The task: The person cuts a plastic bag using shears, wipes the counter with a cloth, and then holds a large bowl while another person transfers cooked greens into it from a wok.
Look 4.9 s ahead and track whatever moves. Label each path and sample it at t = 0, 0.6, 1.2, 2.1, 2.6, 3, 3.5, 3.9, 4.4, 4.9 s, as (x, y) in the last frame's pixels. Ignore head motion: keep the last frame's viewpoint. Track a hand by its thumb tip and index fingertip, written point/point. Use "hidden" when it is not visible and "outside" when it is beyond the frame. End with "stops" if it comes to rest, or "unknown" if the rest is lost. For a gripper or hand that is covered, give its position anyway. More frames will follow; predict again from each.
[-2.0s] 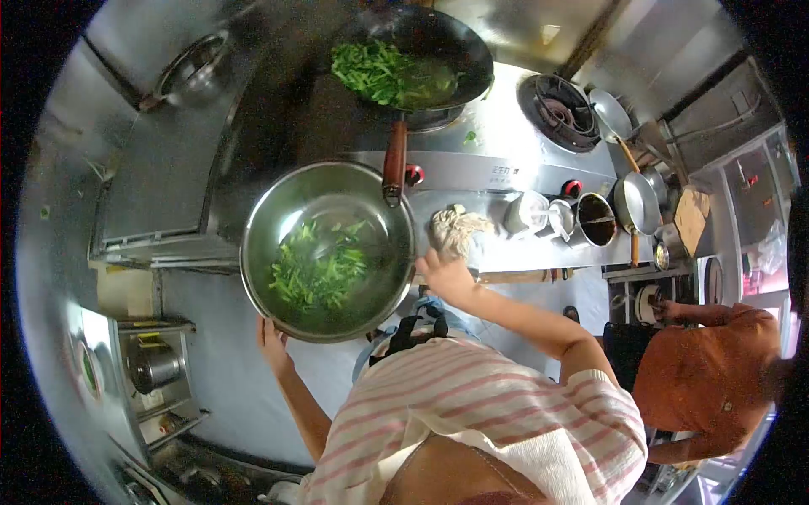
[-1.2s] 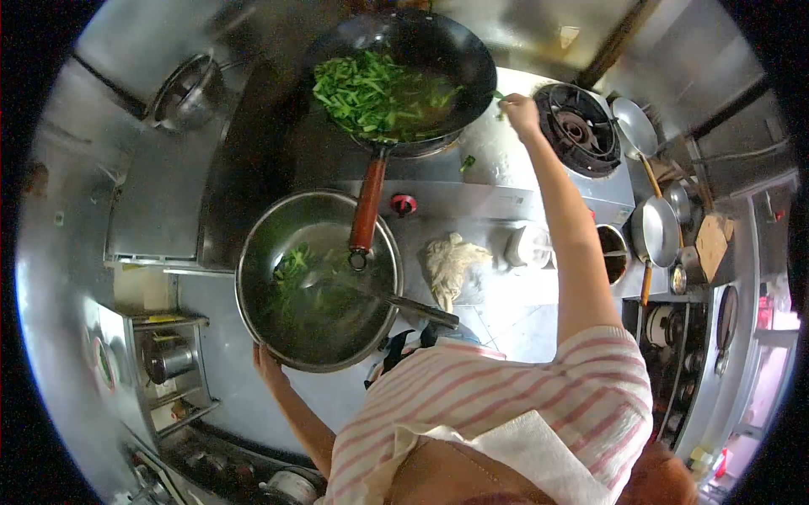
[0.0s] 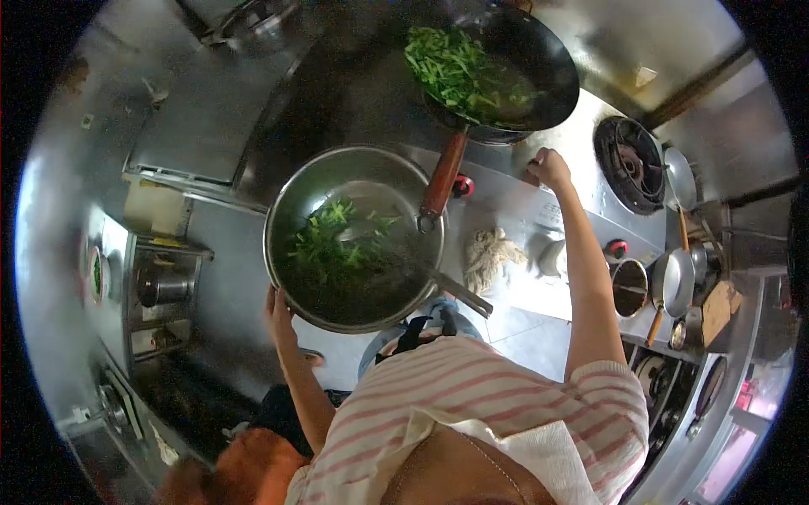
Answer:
long metal ladle: (426, 270) (426, 270) (416, 265) (573, 49) (518, 66) (541, 64) (520, 74) (548, 104) (507, 73) (499, 71)
cooked leafy greens: (453, 72) (453, 72) (453, 72) (453, 72) (446, 77) (444, 71) (437, 62) (442, 58) (453, 44) (450, 46)
right hand: (532, 168)/(539, 160) (439, 136)/(439, 128) (430, 297)/(429, 269) (602, 64)/(612, 57) (553, 71)/(559, 64) (607, 77)/(601, 64) (563, 87)/(557, 74) (593, 101)/(610, 109) (519, 86)/(531, 94) (518, 85)/(532, 89)

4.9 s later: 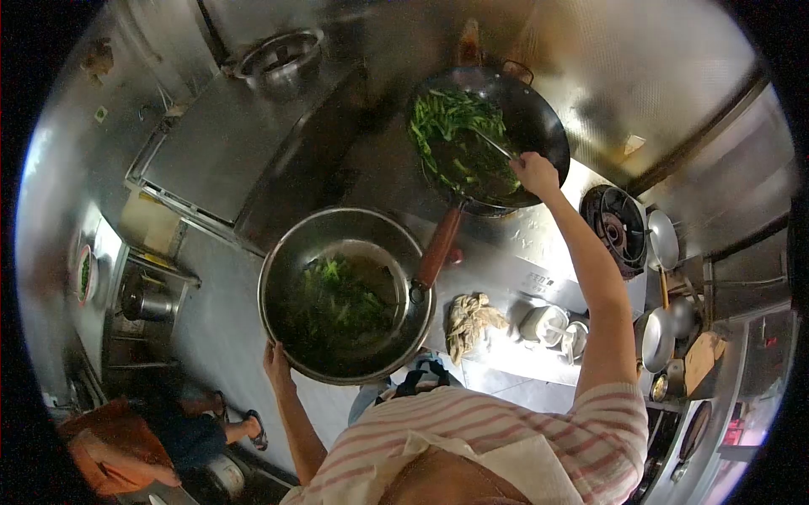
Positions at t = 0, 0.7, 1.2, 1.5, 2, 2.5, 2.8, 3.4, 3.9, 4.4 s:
long metal ladle: (496, 145) (556, 148) (355, 296) (351, 334) (379, 328) (355, 298) (361, 354) (388, 301) (384, 308) (368, 320)
cooked leafy greens: (453, 119) (468, 130) (329, 301) (326, 315) (357, 294) (356, 294) (354, 292) (358, 283) stops
right hand: (512, 162)/(525, 165) (588, 170)/(587, 166) (408, 306)/(401, 293) (412, 365)/(382, 346) (430, 362)/(409, 340) (395, 336)/(383, 312) (400, 398)/(386, 374) (417, 348)/(407, 317) (405, 354)/(408, 328) (397, 363)/(396, 341)

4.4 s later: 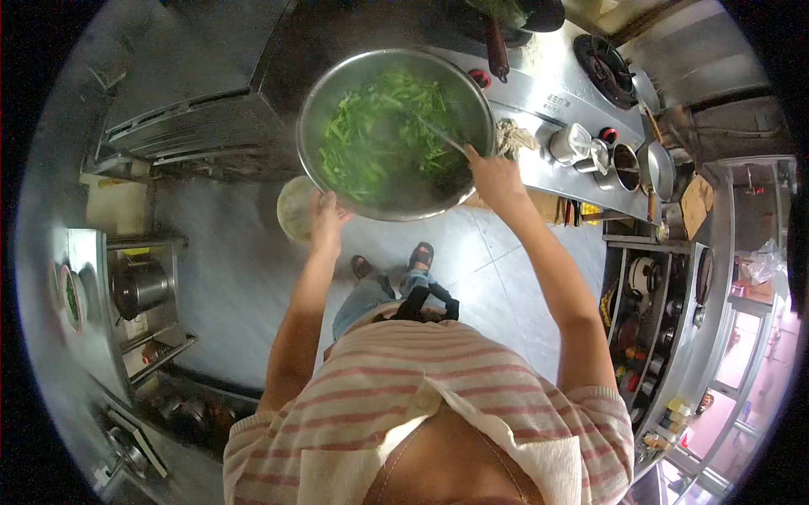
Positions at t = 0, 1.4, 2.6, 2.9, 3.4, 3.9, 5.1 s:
long metal ladle: (437, 131) outside (523, 4) (520, 12) outside (507, 6) outside
left hand: (331, 192)/(324, 186) (456, 3)/(434, 6) (334, 63)/(327, 66) (303, 207)/(300, 211) (301, 210)/(300, 211) (303, 204)/(308, 206) (319, 203)/(329, 197)
right hand: (481, 167)/(471, 147) outside (555, 19)/(550, 12) (549, 26)/(544, 27) (570, 3)/(568, 8) (568, 19)/(558, 2) (522, 3)/(522, 10)

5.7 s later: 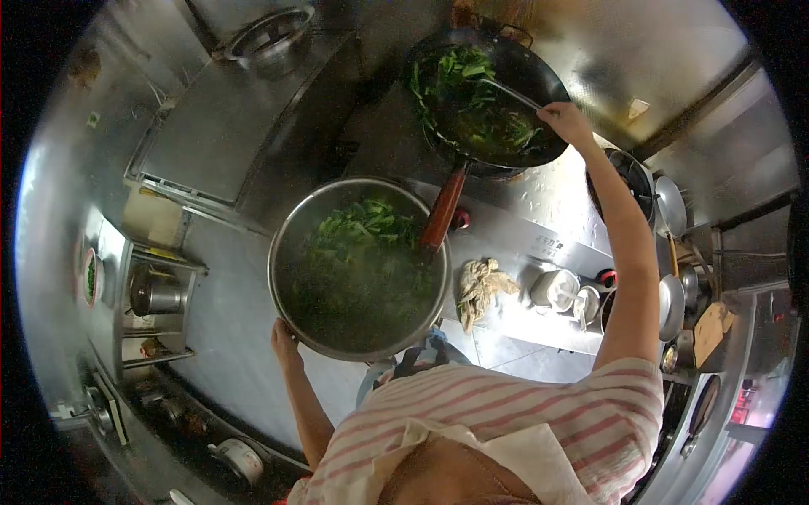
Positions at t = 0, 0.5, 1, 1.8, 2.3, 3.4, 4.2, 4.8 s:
long metal ladle: (512, 93) (464, 151) (362, 327) (593, 130) (530, 130) (503, 67) (483, 56) (517, 89)
right hand: (539, 114)/(544, 113) (541, 192)/(551, 184) (407, 345)/(411, 358) (631, 127)/(633, 115) (558, 146)/(562, 145) (522, 65)/(533, 64) (503, 50)/(509, 43) (543, 111)/(553, 113)

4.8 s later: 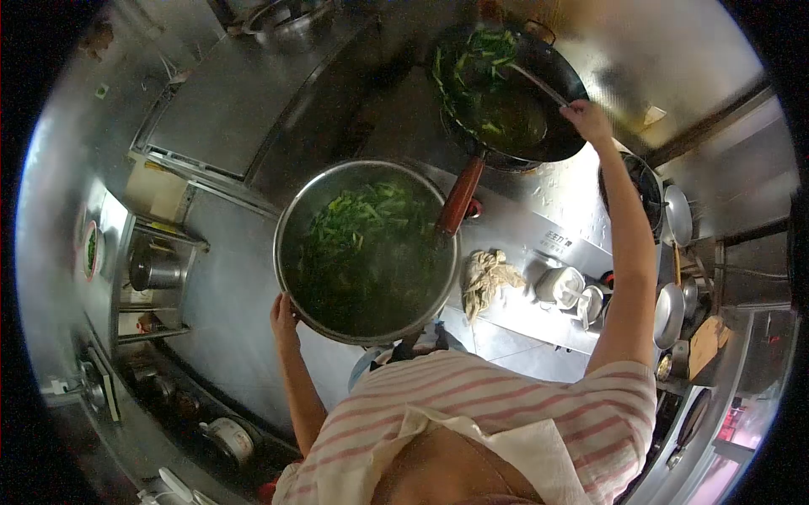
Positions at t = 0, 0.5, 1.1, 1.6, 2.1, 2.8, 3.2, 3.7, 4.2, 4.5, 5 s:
long metal ladle: (538, 83) (433, 188) (585, 89) (529, 44) (535, 43) (559, 136) (505, 113) (498, 83) (542, 61) (431, 192) (605, 134)
left hand: (282, 296)/(286, 291) (279, 293)/(289, 294) (165, 410)/(168, 408) (279, 289)/(288, 286) (281, 294)/(288, 288) (281, 295)/(289, 288) (281, 290)/(288, 283) stops
right hand: (563, 108)/(572, 110) (506, 208)/(507, 189) (602, 85)/(607, 84) (557, 42)/(560, 39) (558, 56)/(560, 57) (597, 138)/(603, 145) (534, 134)/(540, 144) (519, 107)/(523, 114) (575, 103)/(580, 103) (502, 205)/(497, 185) (629, 130)/(646, 132)

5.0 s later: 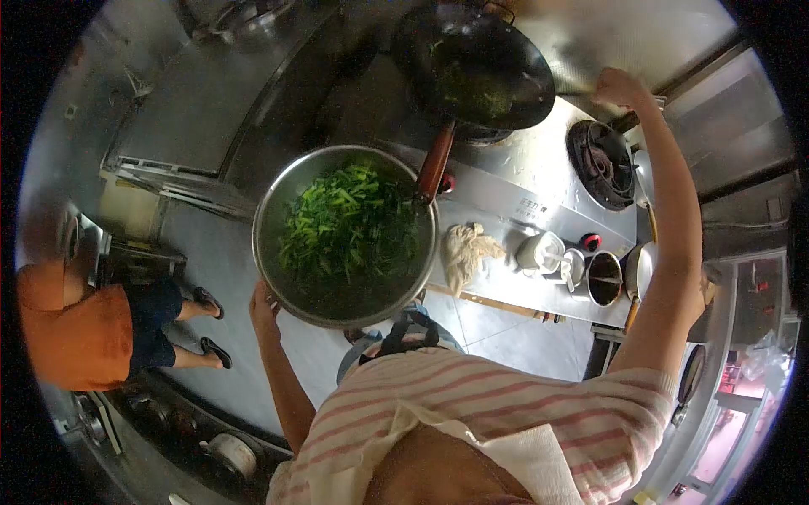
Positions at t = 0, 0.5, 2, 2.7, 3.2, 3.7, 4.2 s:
long metal ladle: (569, 97) (517, 102) (486, 50) (505, 61) (350, 268) (403, 257) (557, 82)
right hand: (592, 91)/(609, 92) (542, 110)/(553, 114) (513, 71)/(519, 71) (540, 85)/(546, 84) (396, 286)/(396, 305) (456, 233)/(455, 234) (586, 103)/(591, 96)

